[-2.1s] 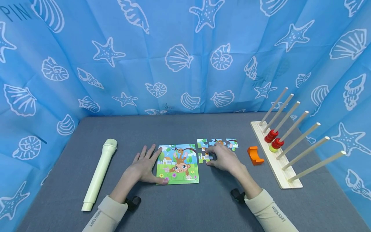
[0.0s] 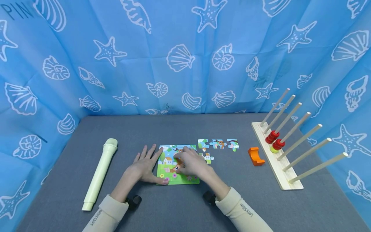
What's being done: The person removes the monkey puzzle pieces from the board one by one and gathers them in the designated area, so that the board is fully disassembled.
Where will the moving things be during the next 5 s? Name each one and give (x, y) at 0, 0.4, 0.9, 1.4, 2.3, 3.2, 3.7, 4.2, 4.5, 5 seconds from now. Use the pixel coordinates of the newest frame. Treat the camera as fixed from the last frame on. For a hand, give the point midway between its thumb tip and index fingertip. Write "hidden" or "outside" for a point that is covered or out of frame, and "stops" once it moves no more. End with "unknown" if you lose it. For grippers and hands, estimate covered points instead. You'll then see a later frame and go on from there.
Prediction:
monkey puzzle piece with brown body and eye: (177, 164) (177, 163) (177, 163) (177, 163) (178, 163) (184, 163) (203, 159) (219, 157) stops
right hand: (178, 166) (177, 166) (177, 166) (177, 165) (180, 164) (185, 161) (203, 158) (220, 156) stops

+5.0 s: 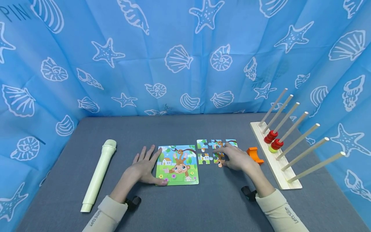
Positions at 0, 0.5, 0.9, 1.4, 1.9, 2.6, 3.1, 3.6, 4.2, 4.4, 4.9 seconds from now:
right hand: (220, 159) (221, 159) (217, 157) (203, 160) (191, 164) (187, 165) (186, 166) (186, 166) (187, 166) (187, 165) (192, 163)

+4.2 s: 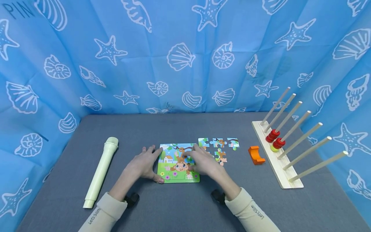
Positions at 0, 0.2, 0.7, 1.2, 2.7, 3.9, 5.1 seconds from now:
monkey puzzle piece with tree and eye: (189, 161) (189, 161) (193, 159) (205, 157) (234, 156) stops
right hand: (188, 164) (188, 163) (194, 161) (206, 158) (235, 159) (208, 160) (167, 177)

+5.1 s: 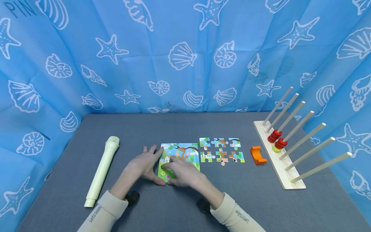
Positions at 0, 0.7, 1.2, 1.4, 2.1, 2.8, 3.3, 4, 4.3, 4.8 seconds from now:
green puzzle piece with two flowers: (165, 175) (165, 174) (165, 174) (165, 174) (165, 174) (169, 170) (195, 170) (208, 174) stops
right hand: (168, 176) (168, 176) (167, 176) (167, 176) (168, 175) (171, 171) (196, 171) (209, 176) stops

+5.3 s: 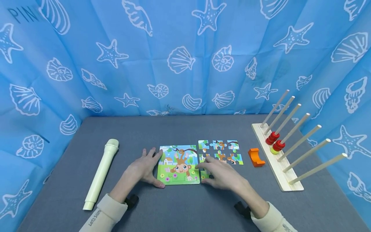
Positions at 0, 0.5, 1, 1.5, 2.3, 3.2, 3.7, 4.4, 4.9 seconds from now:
green puzzle piece with monkey cheek: (179, 177) (179, 177) (178, 177) (177, 177) (178, 176) (196, 171) (220, 172) (223, 176) (225, 175)
right hand: (202, 176) (189, 173) (178, 177) (178, 178) (178, 176) (199, 171) (221, 173) (224, 179) (221, 176)

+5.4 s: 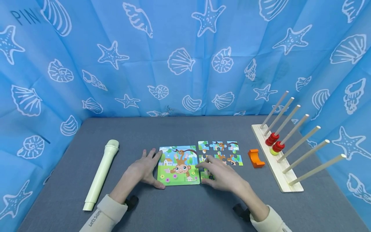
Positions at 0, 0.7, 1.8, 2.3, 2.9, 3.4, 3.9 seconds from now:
green puzzle piece with flower and label: (192, 177) (191, 177) (190, 176) (190, 175) (206, 171) (231, 173) hidden
right hand: (202, 175) (188, 179) (189, 179) (190, 177) (206, 175) (229, 178) unknown

